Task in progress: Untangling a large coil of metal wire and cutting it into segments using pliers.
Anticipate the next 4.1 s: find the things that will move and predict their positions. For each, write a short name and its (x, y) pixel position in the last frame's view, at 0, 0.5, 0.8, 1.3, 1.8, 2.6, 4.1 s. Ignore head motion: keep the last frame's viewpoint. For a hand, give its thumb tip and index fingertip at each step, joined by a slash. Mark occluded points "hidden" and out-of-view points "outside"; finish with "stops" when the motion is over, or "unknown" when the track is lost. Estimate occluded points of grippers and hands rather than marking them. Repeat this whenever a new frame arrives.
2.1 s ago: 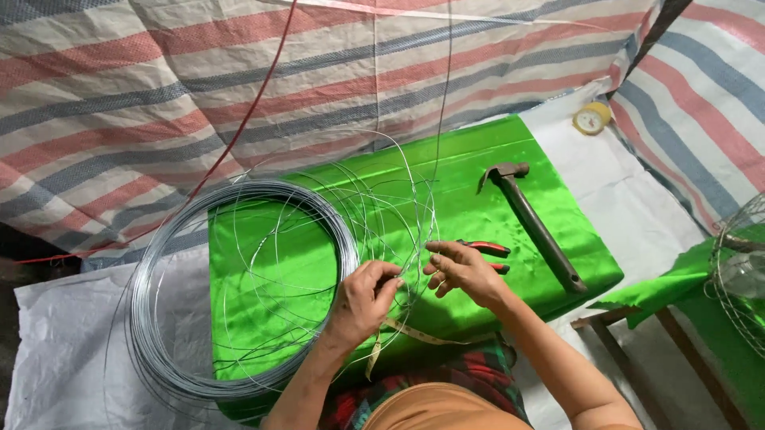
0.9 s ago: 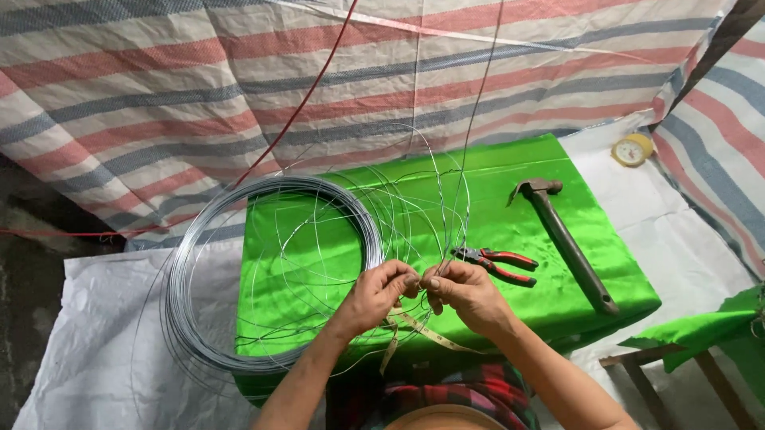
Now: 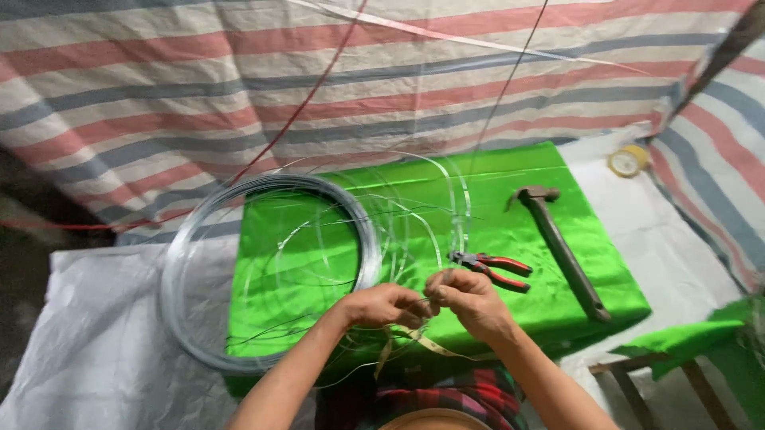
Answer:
tangled loose strands of thin metal wire: (452, 257) (446, 261) (451, 264) (433, 265) (442, 269) (448, 264) (443, 261)
left hand: (416, 324)/(425, 317) (416, 322)/(407, 328) (374, 313)/(377, 318) (333, 272)/(336, 269) (281, 269)/(273, 278) (138, 223)/(149, 212) (251, 285)/(254, 279)

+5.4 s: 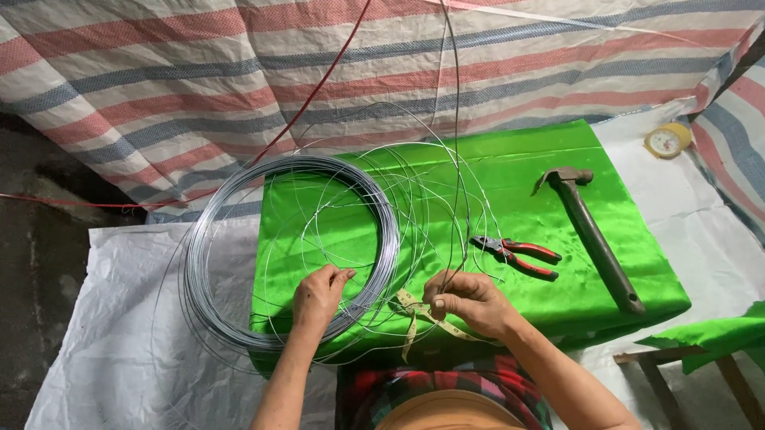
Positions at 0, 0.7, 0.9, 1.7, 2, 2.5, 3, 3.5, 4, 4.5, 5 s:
tangled loose strands of thin metal wire: (457, 263) (457, 258) (462, 246) (453, 256) (452, 256) (443, 265) (434, 267) (458, 292) (489, 287) (474, 281) (473, 292)
left hand: (351, 271)/(341, 284) (422, 305)/(423, 293) (422, 304)/(423, 292) (422, 305)/(426, 289) (420, 305)/(425, 289) (419, 302)/(421, 289) (417, 304)/(417, 294) (427, 325)/(426, 320) (445, 333)/(446, 322) (443, 328)/(435, 317) (305, 223)/(301, 224)
right hand: (430, 299)/(429, 301) (437, 294)/(429, 281) (449, 269)/(445, 270) (464, 249)/(462, 224) (465, 230)/(462, 199) (457, 230)/(467, 187) (464, 309)/(457, 294) (475, 309)/(469, 299) (464, 301)/(459, 282) (447, 319)/(444, 317) (456, 326)/(451, 327)

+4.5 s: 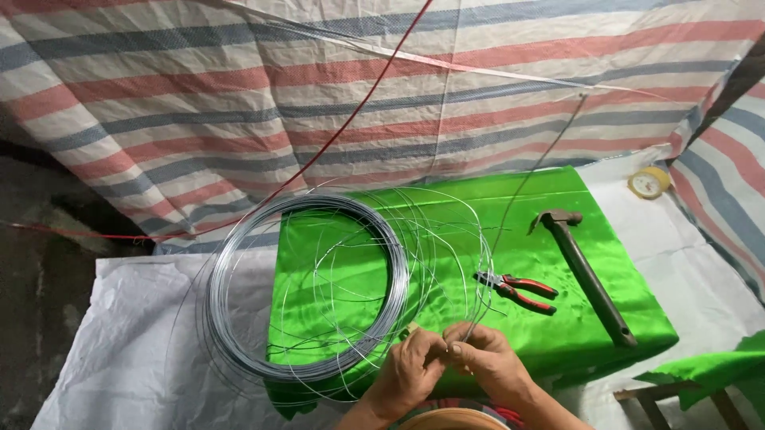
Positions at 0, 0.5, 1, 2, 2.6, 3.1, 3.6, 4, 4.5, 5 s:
tangled loose strands of thin metal wire: (478, 313) (477, 324) (491, 322) (504, 312) (503, 311) (501, 314) (489, 299) (473, 285) (466, 268) (457, 261)
left hand: (450, 358)/(442, 347) (314, 253)/(311, 253) (311, 218)/(309, 221) (280, 229)/(288, 228) (255, 235)/(262, 230) (187, 270)/(185, 275) (229, 312)/(221, 303) (346, 328)/(334, 323) (345, 318)/(329, 315) (283, 303)/(268, 300)
right hand: (453, 350)/(449, 347) (461, 356)/(456, 357) (460, 351)/(458, 353) (485, 332)/(479, 334) (490, 334)/(484, 336) (493, 332)/(487, 332) (482, 326)/(476, 328) (469, 313)/(465, 319) (445, 304)/(441, 303) (449, 292)/(443, 296)

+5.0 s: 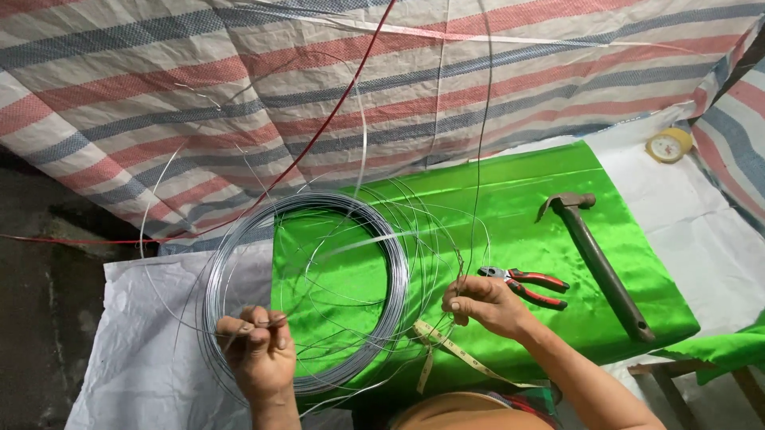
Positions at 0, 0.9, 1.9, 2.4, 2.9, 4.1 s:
left hand: (274, 336)/(258, 333) (243, 331)/(228, 327) (239, 349)/(222, 345) (227, 397)/(211, 388) (289, 365)/(275, 361) (260, 368)/(247, 364)
right hand: (454, 303)/(448, 306) (462, 296)/(452, 289) (468, 297)/(459, 291) stops

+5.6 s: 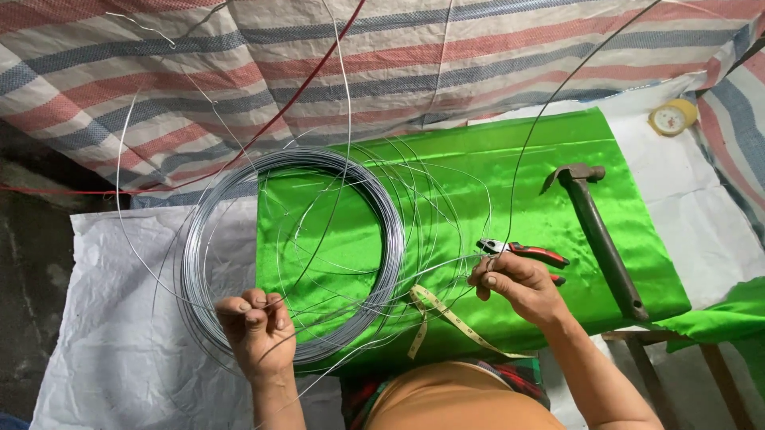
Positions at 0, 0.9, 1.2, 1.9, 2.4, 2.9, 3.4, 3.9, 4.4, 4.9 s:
tangled loose strands of thin metal wire: (493, 254) (479, 248) (478, 248) (479, 250) (478, 244) (488, 232) (494, 232) (492, 236) (480, 246) (476, 239)
left hand: (259, 318)/(243, 310) (274, 282)/(271, 280) (247, 279)/(252, 275) (286, 288)/(289, 289) (297, 319)/(293, 308) (302, 320)/(298, 306) (301, 311)/(302, 302) (234, 299)/(242, 298) (209, 237)/(214, 238) (414, 291)/(409, 270)
right hand: (489, 280)/(480, 276) (484, 276)/(478, 272) (478, 276)/(475, 273) (480, 276)/(476, 276) (481, 272)/(476, 273) (485, 267)/(479, 261) (487, 261)/(480, 253) (475, 272)/(472, 271) (462, 282)/(462, 282) (462, 276)/(458, 275)

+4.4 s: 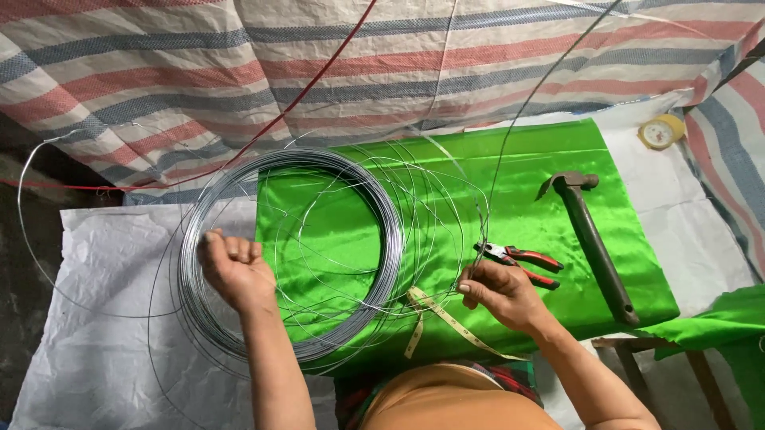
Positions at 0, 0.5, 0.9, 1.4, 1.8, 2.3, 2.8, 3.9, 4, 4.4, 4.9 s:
tangled loose strands of thin metal wire: (480, 251) (477, 243) (483, 244) (484, 239) (485, 240) (478, 246) (448, 216) (489, 179) (489, 207) (494, 245) (494, 244)
left hand: (210, 237)/(214, 238) (416, 294)/(412, 273) (456, 286)/(459, 280) (455, 289)/(455, 287) (449, 281)/(454, 277) (445, 279)/(452, 274) (429, 246)/(434, 237) (452, 213)/(482, 205) (446, 237)/(464, 234) (452, 295)/(452, 284) (456, 296)/(461, 287)
right hand: (462, 286)/(462, 286) (462, 280)/(459, 279) (469, 281)/(464, 279) (488, 254)/(481, 231) (480, 258)/(494, 215) (473, 264)/(480, 239) (485, 250)/(486, 227) (471, 253)/(464, 232) (469, 253)/(463, 233) (469, 257)/(459, 241) (467, 257)/(457, 250)

